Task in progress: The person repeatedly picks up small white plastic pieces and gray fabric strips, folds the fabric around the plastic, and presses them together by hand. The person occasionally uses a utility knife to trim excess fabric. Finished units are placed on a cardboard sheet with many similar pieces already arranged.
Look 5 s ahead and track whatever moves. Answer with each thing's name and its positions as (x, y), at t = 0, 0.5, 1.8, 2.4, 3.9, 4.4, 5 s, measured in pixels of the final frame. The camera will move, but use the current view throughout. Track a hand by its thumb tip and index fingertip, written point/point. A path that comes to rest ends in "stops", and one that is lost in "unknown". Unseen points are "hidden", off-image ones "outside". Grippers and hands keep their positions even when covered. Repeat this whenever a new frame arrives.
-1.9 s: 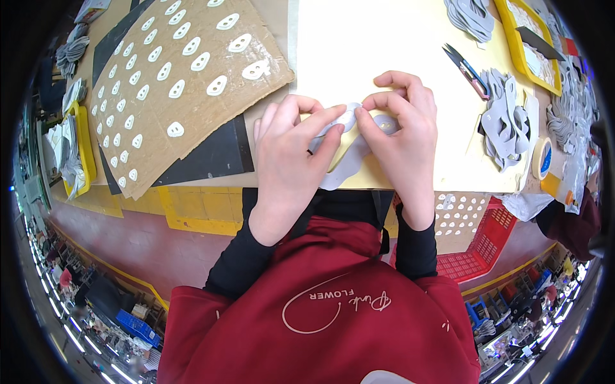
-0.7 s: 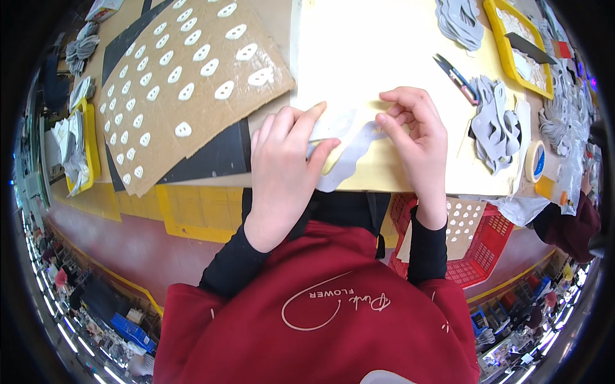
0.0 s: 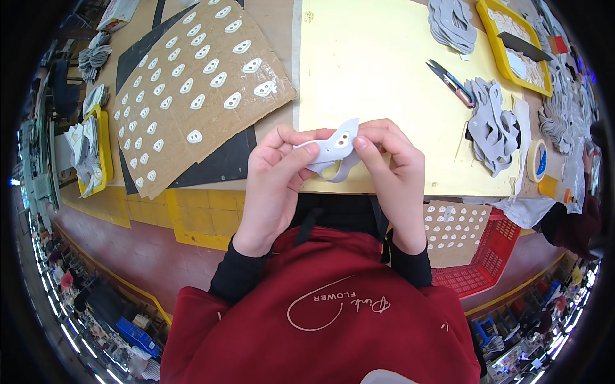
gray wavy fabric strip: (334, 154) (344, 165) (347, 181) (352, 153) (357, 157) (356, 161) (358, 164)
left hand: (314, 147)/(313, 138) (340, 154)/(344, 148) (345, 174)/(338, 176) (349, 156)/(339, 162) (354, 170)/(342, 169) (352, 173)/(345, 174) (351, 175)/(346, 176)
right hand: (349, 149)/(350, 139) (359, 154)/(360, 154) (350, 173)/(360, 191) (366, 146)/(357, 152) (362, 158)/(358, 164) (360, 159)/(362, 170) (360, 162)/(358, 173)

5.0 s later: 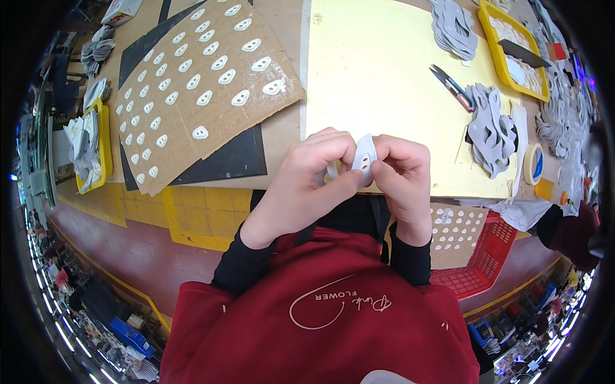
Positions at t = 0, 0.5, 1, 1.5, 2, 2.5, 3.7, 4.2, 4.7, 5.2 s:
gray wavy fabric strip: (363, 163) (359, 153) (315, 142) (467, 31) (453, 22) stops
gray wavy fabric strip: hidden hidden hidden hidden hidden (493, 132) (409, 162) (374, 153) (410, 225) (385, 171)
left hand: (357, 174)/(352, 175) (349, 157)/(342, 159) (303, 85)/(319, 96) (333, 151)/(332, 148) (323, 170)/(326, 157) (333, 169)/(336, 154) (335, 156)/(337, 142) (369, 150)/(371, 138) (270, 114)/(263, 101) (275, 98)/(264, 83)
right hand: (366, 161)/(364, 172) (381, 140)/(366, 144) (300, 182)/(318, 121) (472, 1)/(464, 8) (465, 53)/(462, 32) (504, 122)/(506, 118) (425, 135)/(431, 117) (380, 153)/(379, 143) (435, 177)/(428, 163) (391, 135)/(383, 126)

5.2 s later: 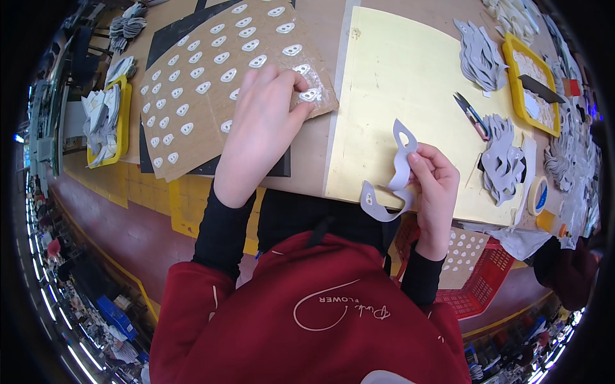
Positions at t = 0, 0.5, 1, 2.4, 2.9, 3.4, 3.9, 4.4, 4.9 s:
gray wavy fabric strip: (401, 187) (359, 167) (356, 164) (356, 164) (357, 165) (356, 168) (356, 167) (355, 163) (341, 156)
small white plastic eyelet piece: (276, 100) (276, 100) (276, 100) (276, 100) (276, 100) (276, 100) (284, 105) (276, 103) (259, 91)
left hand: (307, 104)/(298, 88) (303, 107)/(299, 86) (304, 108)/(302, 93) (275, 116)/(267, 97) (279, 121)/(265, 98) (278, 122)/(263, 101) (280, 123)/(272, 106) (279, 106)/(273, 92) (254, 91)/(248, 72)
right hand: (411, 154)/(404, 145) (364, 112)/(348, 109) (363, 109)/(349, 107) (365, 116)/(353, 111) (365, 120)/(355, 117) (365, 122)/(353, 118) (364, 124)/(352, 117) (349, 142)/(348, 137) (326, 147)/(323, 139)

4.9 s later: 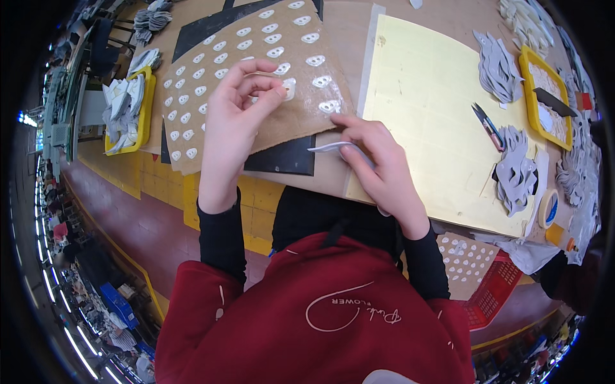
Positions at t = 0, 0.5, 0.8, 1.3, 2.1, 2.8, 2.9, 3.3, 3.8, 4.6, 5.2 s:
gray wavy fabric strip: (363, 158) (451, 211) (441, 206) (434, 206) (427, 206) (407, 183) (406, 183) (401, 185) (416, 212) (390, 185) (380, 188)
small white plastic eyelet piece: (289, 89) (335, 112) (360, 126) (393, 147) (390, 153) (392, 160) stops
left hand: (283, 90)/(277, 71) (400, 148)/(398, 142) (389, 152)/(388, 149) (384, 153)/(382, 151) (385, 160)/(381, 146) (387, 174)/(385, 151) (387, 175)/(385, 151) (383, 175)/(385, 149) (381, 181)/(385, 165) (385, 165)/(381, 149) (381, 167)/(383, 161)
right hand: (349, 149)/(347, 141) (485, 245)/(485, 232) (474, 232)/(475, 223) (461, 232)/(463, 223) (448, 228)/(448, 217) (416, 183)/(411, 178) (415, 184)/(411, 178) (408, 185)/(404, 184) (404, 230)/(406, 222) (398, 176)/(398, 168) (391, 184)/(394, 177)

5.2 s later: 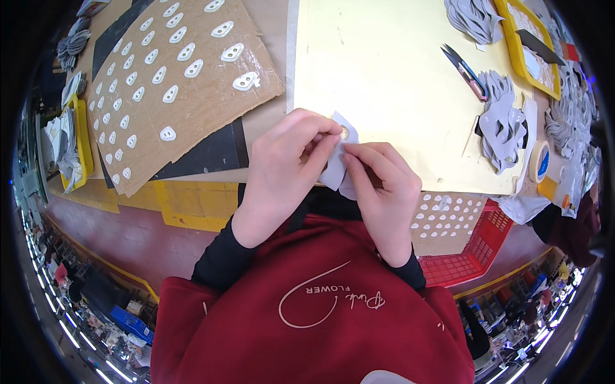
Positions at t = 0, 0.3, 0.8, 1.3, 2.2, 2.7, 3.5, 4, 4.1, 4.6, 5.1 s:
left hand: (333, 138)/(334, 130) (331, 135)/(332, 128) (330, 136)/(331, 127) (330, 135)/(333, 127) (333, 128)/(334, 117) (333, 128)/(333, 115) (334, 129)/(334, 118) stops
right hand: (349, 157)/(351, 147) (346, 156)/(350, 148) (344, 156)/(347, 149) (345, 155)/(348, 144) (341, 157)/(345, 146) (356, 143)/(360, 127) (355, 136)/(359, 130) (358, 137)/(364, 136) stops

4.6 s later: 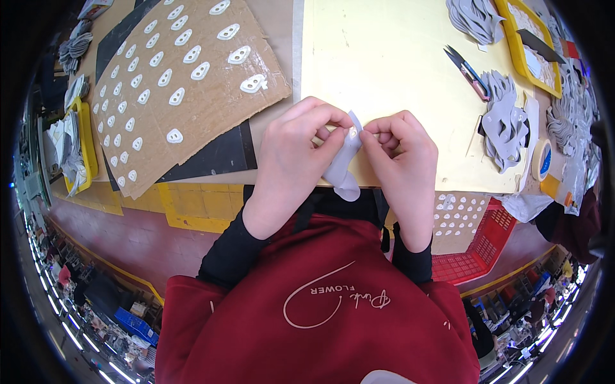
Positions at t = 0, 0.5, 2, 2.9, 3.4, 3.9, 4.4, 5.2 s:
right hand: (366, 135)/(370, 134) (365, 134)/(372, 135) (360, 121)/(361, 116) outside outside unknown

